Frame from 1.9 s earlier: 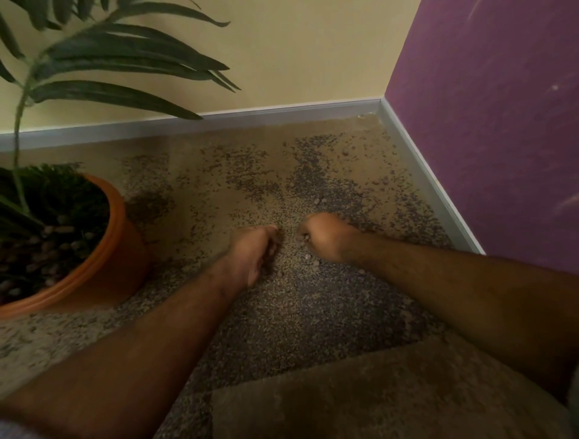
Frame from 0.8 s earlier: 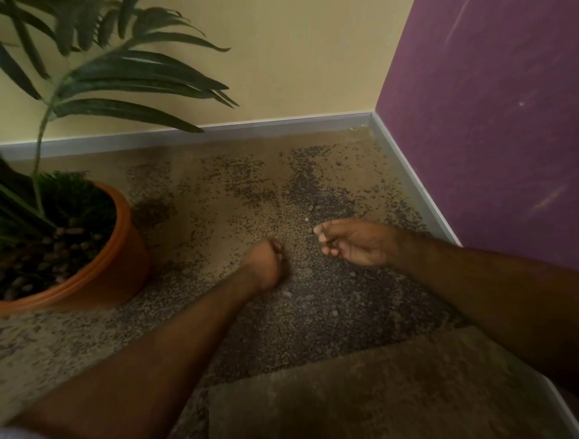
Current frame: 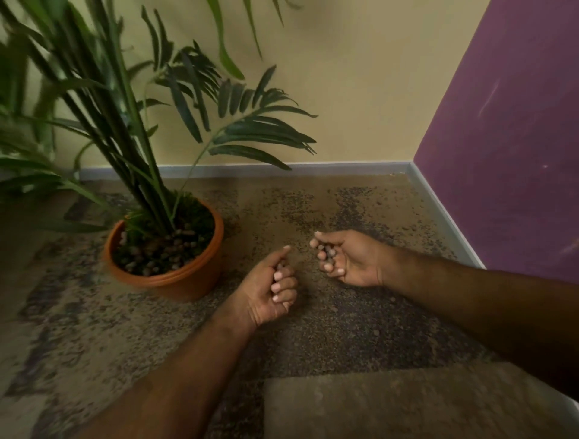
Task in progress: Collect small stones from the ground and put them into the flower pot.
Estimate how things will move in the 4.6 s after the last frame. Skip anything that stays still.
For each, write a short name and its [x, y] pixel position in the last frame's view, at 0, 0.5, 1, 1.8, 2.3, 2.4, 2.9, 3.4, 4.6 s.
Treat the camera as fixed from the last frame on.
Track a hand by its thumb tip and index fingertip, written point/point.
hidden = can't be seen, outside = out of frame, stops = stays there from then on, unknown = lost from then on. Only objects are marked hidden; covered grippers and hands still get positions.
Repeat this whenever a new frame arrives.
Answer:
handful of small brown stones: [327, 253] [283, 244] [209, 232] hidden hidden hidden hidden hidden hidden
left hand: [293, 251]/[282, 267] [217, 251]/[218, 256] [45, 220]/[84, 231] [95, 242]/[112, 241] [187, 257]/[194, 254] [209, 262]/[214, 260] [266, 306]/[258, 280] [245, 276]/[243, 250] [362, 310]/[374, 310]
right hand: [314, 236]/[314, 247] [271, 225]/[264, 238] [181, 186]/[186, 214] [213, 198]/[207, 218] [329, 243]/[321, 244] [339, 252]/[332, 254] [326, 305]/[317, 288] [335, 307]/[319, 309] [393, 300]/[383, 301]

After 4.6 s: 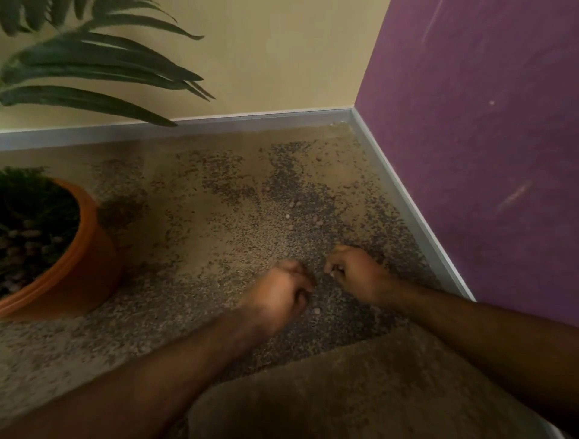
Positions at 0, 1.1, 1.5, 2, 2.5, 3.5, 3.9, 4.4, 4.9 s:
handful of small brown stones: hidden hidden [254, 270] [261, 247] hidden hidden [225, 259] [4, 308] outside
handful of small brown stones: [336, 269] [340, 237] [341, 225] [342, 226] hidden hidden hidden [151, 219] [9, 259]
left hand: [302, 293]/[316, 290] [272, 275]/[274, 271] [253, 261]/[258, 258] [270, 236]/[268, 240] [328, 226]/[309, 211] [292, 241]/[292, 245] [237, 253]/[237, 246] [15, 296]/[15, 284] outside
right hand: [339, 272]/[328, 275] [295, 257]/[283, 254] [344, 229]/[333, 231] [338, 232]/[341, 223] [353, 225]/[347, 226] [351, 229]/[349, 228] [312, 238]/[314, 230] [118, 222]/[116, 203] outside

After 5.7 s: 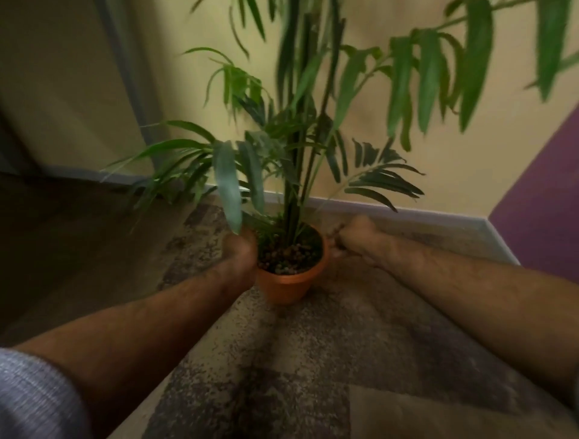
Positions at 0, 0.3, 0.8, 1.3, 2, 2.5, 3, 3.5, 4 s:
handful of small brown stones: hidden hidden hidden hidden hidden [450, 289] [454, 273] [458, 258] hidden
left hand: [246, 225]/[259, 231] [277, 236]/[278, 242] [381, 314]/[378, 312] [400, 352]/[395, 338] [398, 313]/[402, 310] [386, 291]/[387, 293] [388, 290]/[386, 286] stops
right hand: [338, 234]/[330, 238] [426, 251]/[413, 254] [473, 291]/[463, 289] [435, 285]/[440, 294] [494, 323]/[491, 324] [447, 292]/[446, 282] [432, 286]/[428, 285] [454, 257]/[452, 251] [458, 244]/[463, 246]

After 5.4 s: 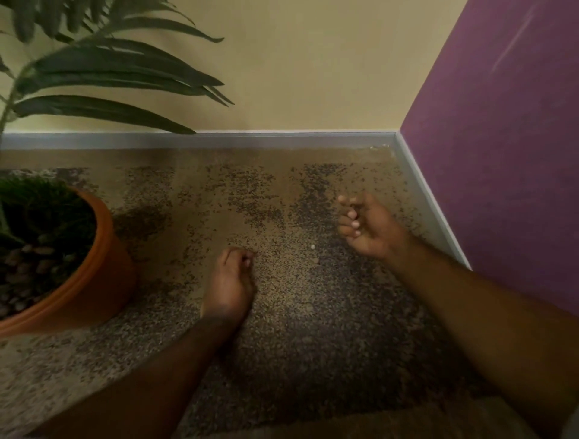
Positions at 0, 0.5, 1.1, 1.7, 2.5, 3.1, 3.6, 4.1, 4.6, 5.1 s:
handful of small brown stones: [356, 215] [393, 215] [373, 254] [280, 283] [28, 270] hidden hidden hidden hidden hidden
small pale stone: [312, 246] hidden hidden [148, 306] hidden hidden hidden hidden hidden hidden
left hand: [246, 258]/[253, 255] [317, 219]/[320, 235] [291, 255]/[295, 264] [145, 284]/[146, 314] outside outside outside/[6, 293] [242, 289]/[230, 260] [277, 291]/[259, 253] [273, 289]/[258, 252]
right hand: [344, 203]/[340, 203] [404, 200]/[386, 206] [363, 231]/[364, 247] [255, 260]/[253, 283] outside outside/[23, 217] [227, 219]/[222, 241] [425, 243]/[412, 241] [393, 263]/[390, 251] [391, 235]/[377, 231]

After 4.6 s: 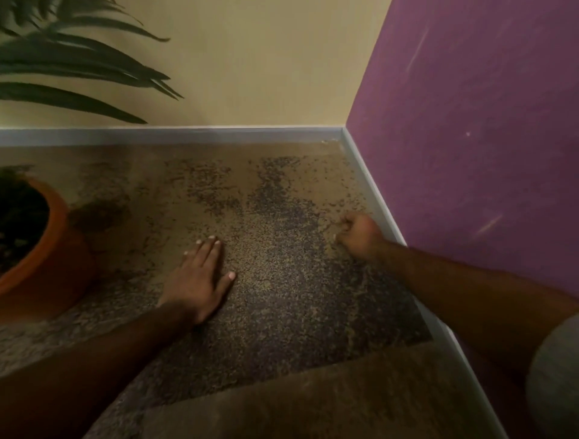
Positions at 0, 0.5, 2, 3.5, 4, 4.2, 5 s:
handful of small brown stones: hidden hidden [344, 179] hidden [399, 312] hidden hidden
left hand: [235, 269]/[218, 237] [232, 268]/[217, 237] [231, 269]/[215, 238] [204, 284]/[215, 284] [187, 284]/[197, 273] [223, 280]/[228, 274] [361, 278]/[373, 269]
right hand: [339, 239]/[336, 229] [338, 216]/[325, 214] [346, 174]/[345, 171] [376, 262]/[377, 273] [389, 275]/[392, 301] [384, 323]/[389, 348] [373, 309]/[379, 324]

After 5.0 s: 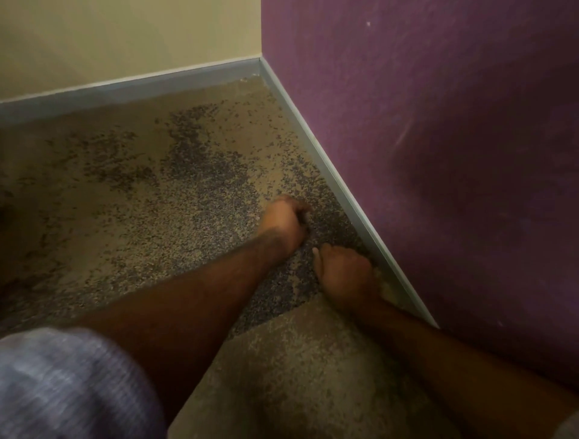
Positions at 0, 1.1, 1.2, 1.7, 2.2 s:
handful of small brown stones: hidden [175, 179] [115, 163] outside outside
left hand: [299, 223]/[310, 211] outside outside outside outside
right hand: [316, 251]/[326, 264] [173, 149]/[159, 172] [108, 104]/[81, 142] outside outside

